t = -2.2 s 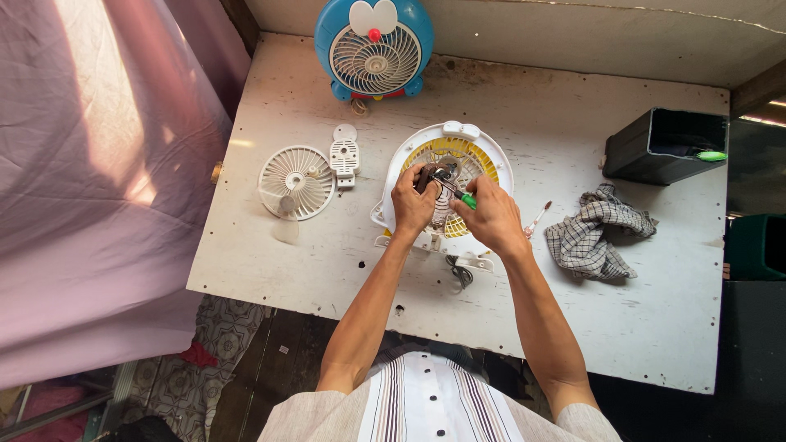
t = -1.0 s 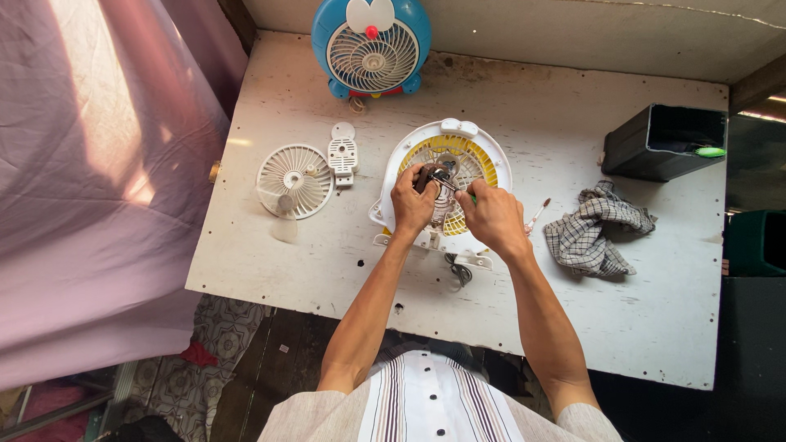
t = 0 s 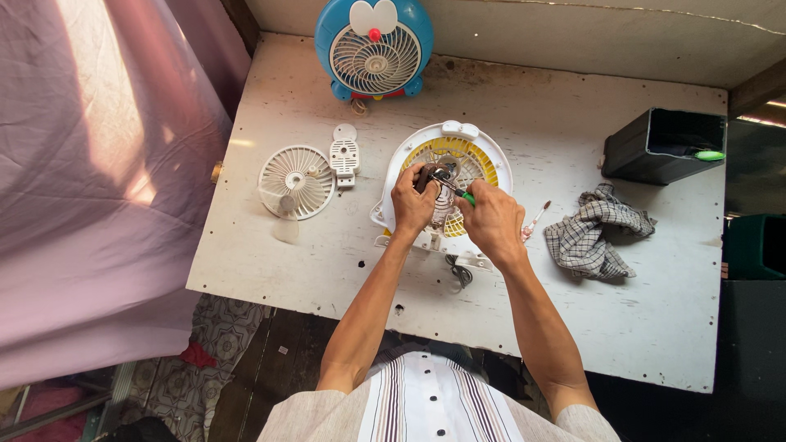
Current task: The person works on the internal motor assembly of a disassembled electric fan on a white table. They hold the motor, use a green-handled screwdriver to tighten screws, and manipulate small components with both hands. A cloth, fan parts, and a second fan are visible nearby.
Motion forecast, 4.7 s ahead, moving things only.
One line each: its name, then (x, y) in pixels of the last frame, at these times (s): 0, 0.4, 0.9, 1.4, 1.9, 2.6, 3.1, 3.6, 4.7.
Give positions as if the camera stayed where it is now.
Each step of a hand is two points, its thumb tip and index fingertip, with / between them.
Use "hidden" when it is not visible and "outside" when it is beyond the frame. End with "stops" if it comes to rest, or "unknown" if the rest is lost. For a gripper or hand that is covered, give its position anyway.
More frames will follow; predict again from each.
left hand: (435, 182)/(424, 165) (433, 182)/(424, 164) (433, 182)/(424, 165) (433, 183)/(425, 166) (433, 182)/(424, 166) (434, 183)/(425, 167) (434, 183)/(425, 166) (434, 182)/(425, 167) (440, 184)/(439, 175)
right hand: (455, 199)/(472, 203) (454, 202)/(472, 195) (454, 196)/(470, 199) (458, 193)/(469, 203) (457, 198)/(471, 195) (457, 200)/(469, 196) (457, 203)/(472, 193) (456, 191)/(468, 201) (452, 189)/(462, 171)

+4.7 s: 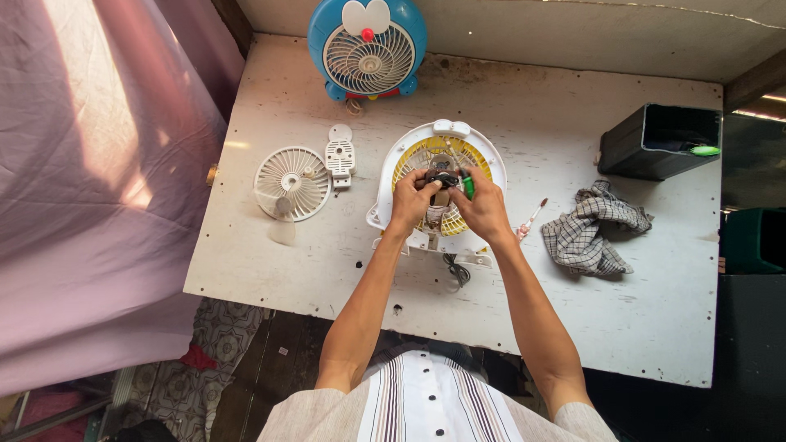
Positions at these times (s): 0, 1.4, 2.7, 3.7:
left hand: (438, 184)/(436, 174) (443, 217)/(442, 181) (430, 216)/(436, 166) (420, 202)/(427, 182)
right hand: (449, 189)/(459, 170) (440, 188)/(446, 181) (465, 194)/(471, 178) (461, 196)/(464, 177)

